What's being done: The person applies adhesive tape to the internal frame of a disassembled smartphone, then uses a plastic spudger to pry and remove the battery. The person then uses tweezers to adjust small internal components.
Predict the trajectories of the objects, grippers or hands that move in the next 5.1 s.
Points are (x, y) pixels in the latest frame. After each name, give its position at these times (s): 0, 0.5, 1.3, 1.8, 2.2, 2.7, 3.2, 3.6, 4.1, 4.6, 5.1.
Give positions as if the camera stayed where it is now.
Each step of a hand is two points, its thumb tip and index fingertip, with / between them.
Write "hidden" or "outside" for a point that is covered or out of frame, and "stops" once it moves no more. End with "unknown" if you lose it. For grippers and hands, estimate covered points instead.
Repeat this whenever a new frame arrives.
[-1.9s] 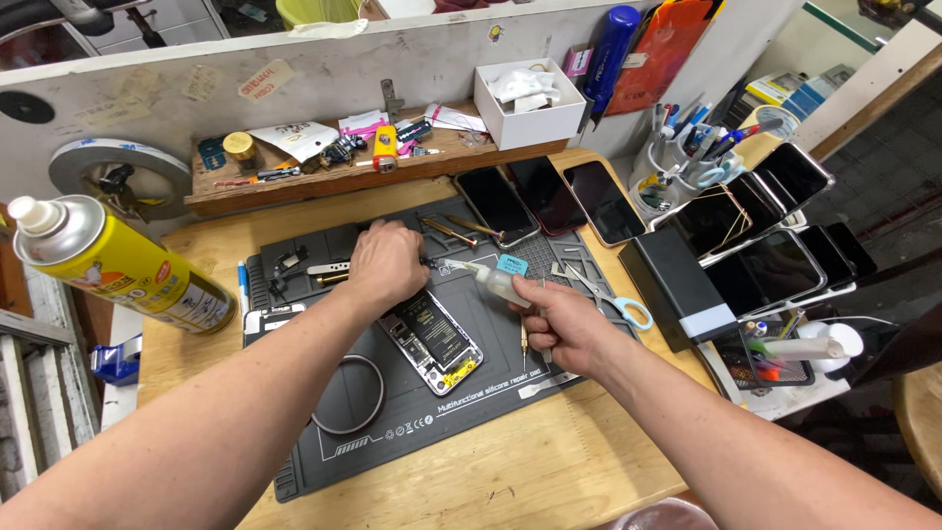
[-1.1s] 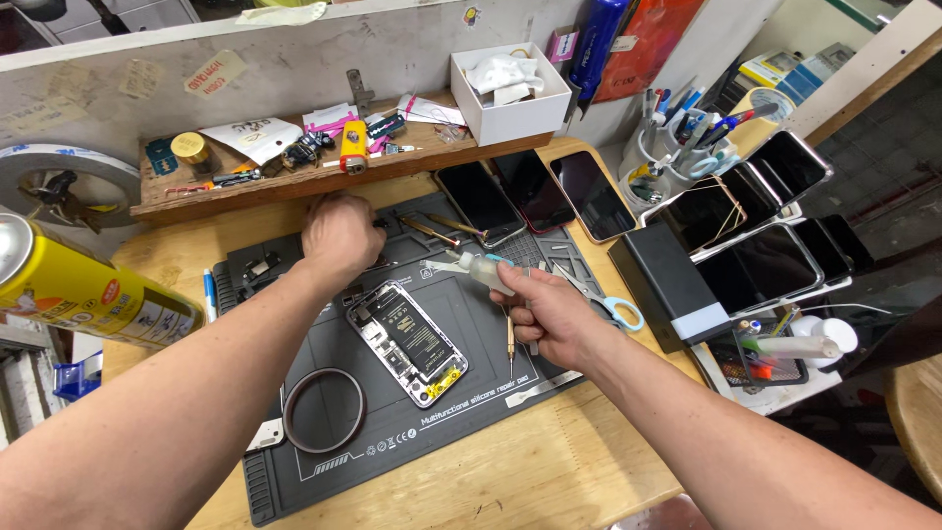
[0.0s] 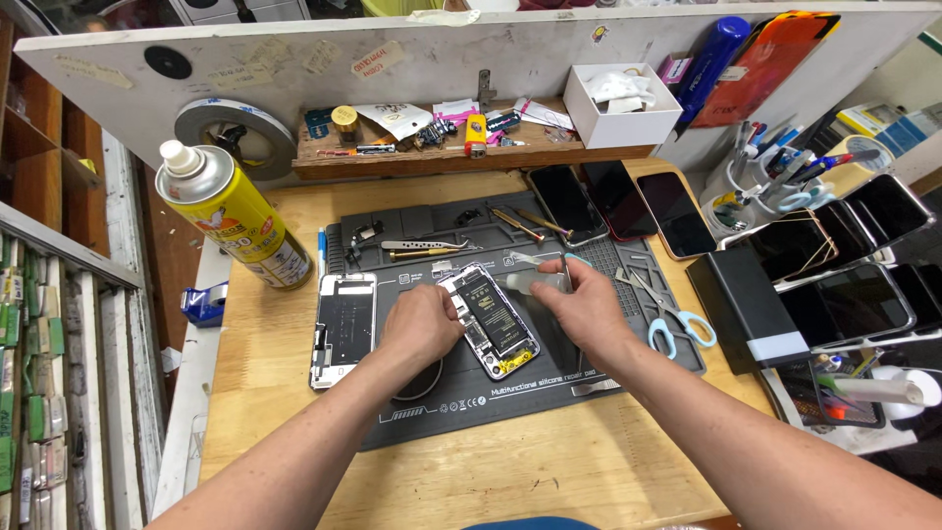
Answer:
small translucent squeeze bottle: (531, 281) (525, 274) (526, 276) (525, 273) (529, 274) (549, 297) (547, 296) (548, 287) (530, 273) stops
thin flat silver spudger: (567, 275) (552, 264) (554, 266) (556, 265) (558, 264) (577, 272) (570, 267) (565, 263) (558, 259) (552, 260) hidden
left hand: (461, 328)/(448, 321) (473, 347)/(448, 336) stops
right hand: (531, 287)/(536, 272) (526, 283)/(531, 262) (524, 284)/(531, 264) (520, 279)/(524, 258) (529, 277)/(534, 258) (553, 296)/(554, 283) (543, 300)/(542, 277) (550, 285)/(552, 272) (527, 274)/(538, 261) (524, 276)/(533, 258) (523, 276)/(530, 256)

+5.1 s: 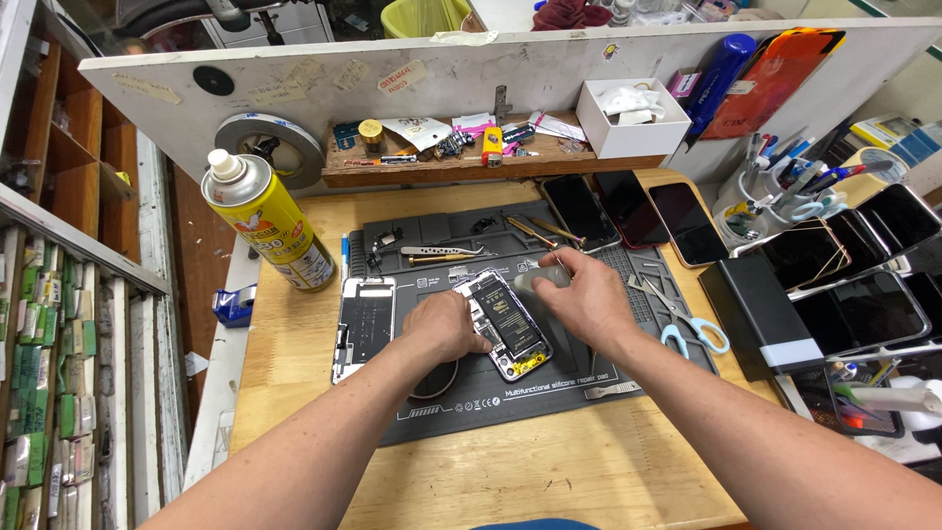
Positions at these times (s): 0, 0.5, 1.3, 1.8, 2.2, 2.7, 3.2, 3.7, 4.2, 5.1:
small translucent squeeze bottle: (537, 280) (537, 280) (516, 269) (296, 292) (278, 309) (300, 308) stops
thin flat silver spudger: hidden hidden (554, 260) (529, 262) (544, 249) (560, 249) (548, 268) (546, 258) (548, 268) (540, 269)
left hand: (490, 353)/(464, 339) (491, 354)/(465, 340) (509, 285)/(502, 278) (326, 285)/(305, 290) (310, 320)/(258, 313) (453, 305)/(449, 293) (473, 311)/(471, 298) (495, 272)/(502, 278) (484, 332)/(463, 304) (489, 339)/(460, 297)
right hand: (537, 282)/(544, 264) (534, 285)/(541, 265) (534, 269)/(525, 269) (539, 229)/(508, 258) (541, 233)/(531, 248) (556, 258)/(551, 265) (539, 267)/(529, 268) (542, 252)/(528, 259) (535, 262)/(525, 269) (523, 273)/(518, 278)

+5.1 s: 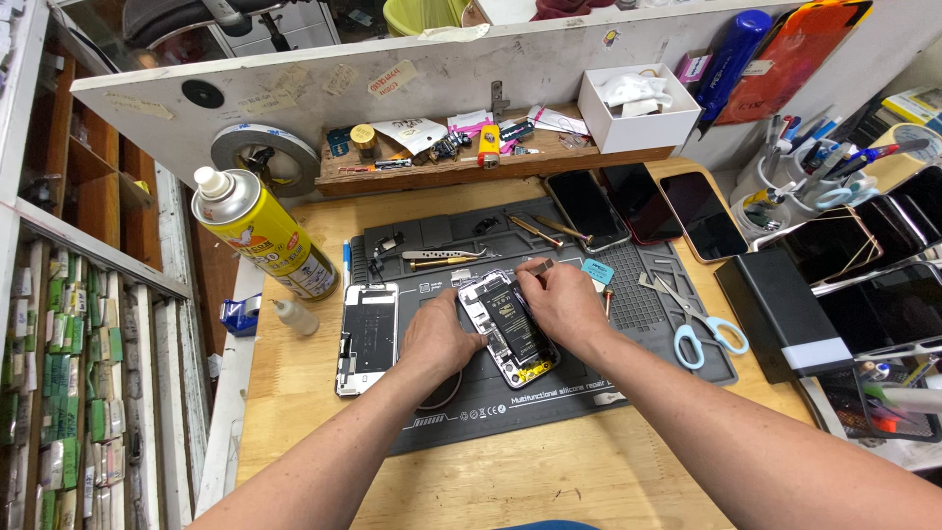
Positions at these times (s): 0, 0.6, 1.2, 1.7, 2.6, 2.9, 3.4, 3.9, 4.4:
opened smartphone body: (508, 328) (506, 330) (506, 330) (507, 330) (507, 330) (505, 330) (506, 331) (517, 340) (510, 347)
thin flat silver spudger: (540, 269) (548, 267) (536, 276) (547, 262) (555, 269) (534, 288) (552, 275) stops
left hand: (488, 344)/(459, 301) (487, 344)/(460, 305) (487, 346)/(458, 308) (486, 346)/(458, 291) (487, 345)/(459, 292) (485, 345)/(459, 292) (484, 343)/(455, 278) (495, 304)/(486, 301) (500, 293)/(495, 291)
right hand: (522, 275)/(519, 279) (529, 267)/(523, 273) (541, 265)/(531, 275) (531, 266)/(524, 274) (540, 272)/(532, 284) (544, 278)/(534, 287) (546, 270)/(532, 282) (544, 273)/(530, 281) (538, 275)/(525, 283)

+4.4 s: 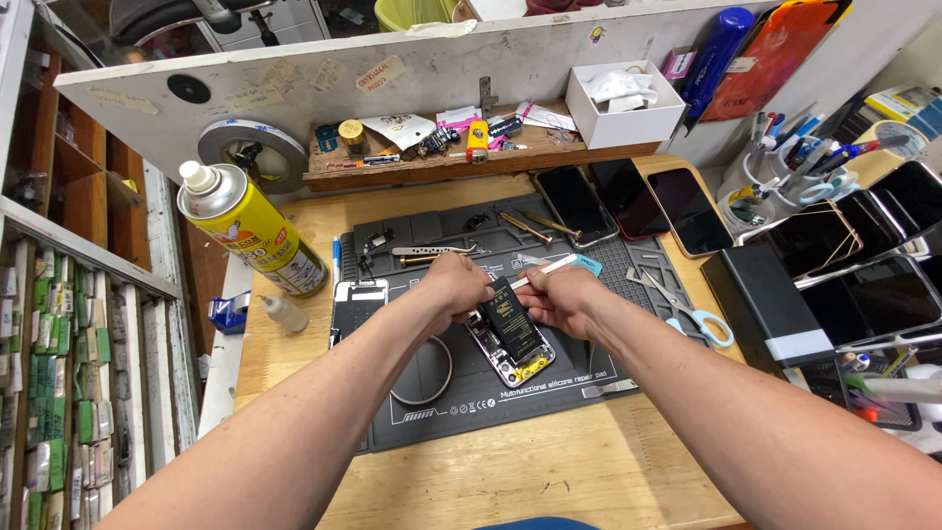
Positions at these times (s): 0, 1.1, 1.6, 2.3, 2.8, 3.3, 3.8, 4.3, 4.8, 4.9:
black phone battery: (509, 319) (519, 318) (493, 254) (502, 264) (502, 260) (493, 269) (483, 290) (443, 251) (419, 219) (418, 220)
thin flat silver spudger: (543, 272) (546, 271) (572, 283) hidden hidden hidden hidden (562, 275) hidden hidden
left hand: (494, 289)/(489, 287) (506, 312)/(508, 304) (453, 242)/(444, 237) (501, 302)/(503, 300) (466, 243)/(480, 250) (476, 265)/(486, 258) (463, 283)/(470, 280) (438, 255)/(438, 253) (405, 254)/(399, 246) (405, 263)/(409, 257)
right hand: (532, 271)/(519, 279) (530, 268)/(519, 279) (563, 279)/(574, 277) (532, 247)/(523, 247) (530, 241)/(521, 237) (520, 249)/(505, 243) (498, 272)/(491, 268) (438, 292)/(458, 213) (441, 239)/(443, 192) (438, 243)/(439, 201)

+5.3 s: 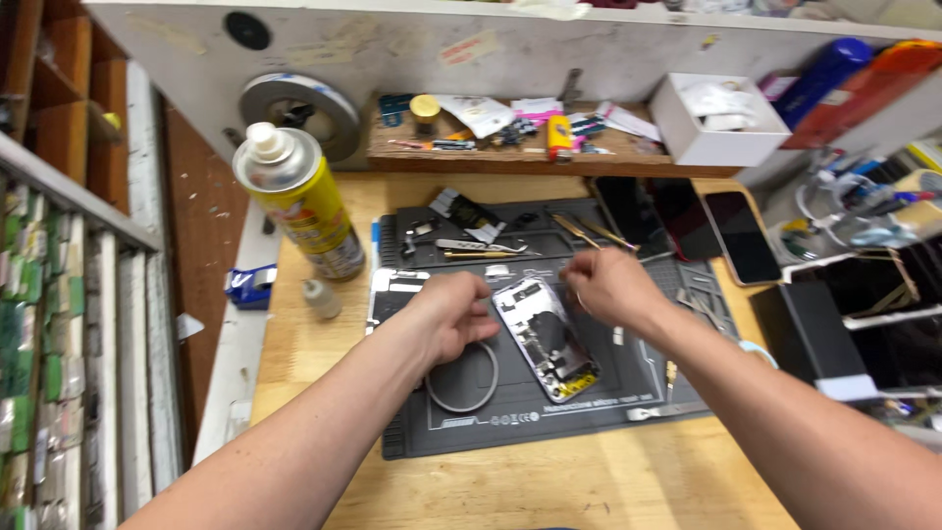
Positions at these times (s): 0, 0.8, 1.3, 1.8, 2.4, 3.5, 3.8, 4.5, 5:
opened smartphone body: (545, 337) (581, 321) (574, 292) (574, 289) (564, 280) (556, 284) (557, 291) stops
left hand: (485, 288)/(486, 287) (530, 272)/(533, 275) (538, 282)/(566, 280) (536, 269)/(563, 267) (549, 304)/(546, 288) (545, 290)/(525, 284) (543, 286)/(528, 282) (536, 284)/(532, 273) (523, 283)/(525, 274)
right hand: (568, 275)/(563, 273) (613, 297)/(595, 306) (616, 277)/(597, 281) (614, 265)/(602, 256) (596, 284)/(616, 265) (594, 284)/(599, 278) (576, 304)/(597, 294) (589, 301)/(600, 298) (593, 303)/(603, 298)

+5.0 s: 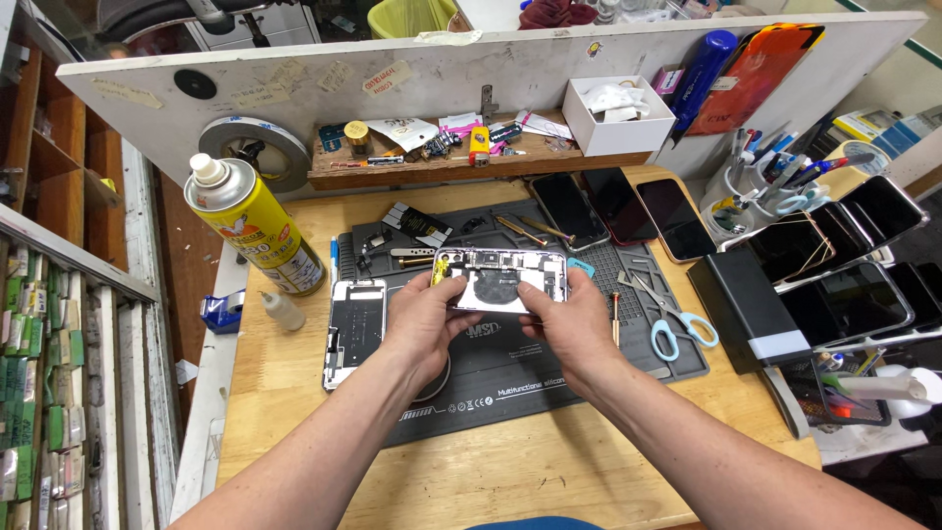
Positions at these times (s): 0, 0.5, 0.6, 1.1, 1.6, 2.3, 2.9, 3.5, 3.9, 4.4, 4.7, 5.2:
opened smartphone body: (499, 281) (497, 283) (495, 285) (493, 295) (506, 341) stops
left hand: (461, 278)/(465, 271) (459, 277)/(460, 274) (460, 277)/(462, 272) (461, 282)/(461, 271) (490, 308)/(483, 288) (477, 310)/(466, 292) stops
right hand: (522, 287)/(534, 283) (519, 290)/(529, 286) (518, 294)/(527, 287) (535, 293)/(543, 284) (519, 313)/(526, 296) (503, 313)/(516, 304) (504, 307)/(515, 301) (497, 305)/(502, 278) (488, 301)/(499, 282) (501, 307)/(515, 301) (505, 301)/(517, 303) (576, 261)/(583, 264)

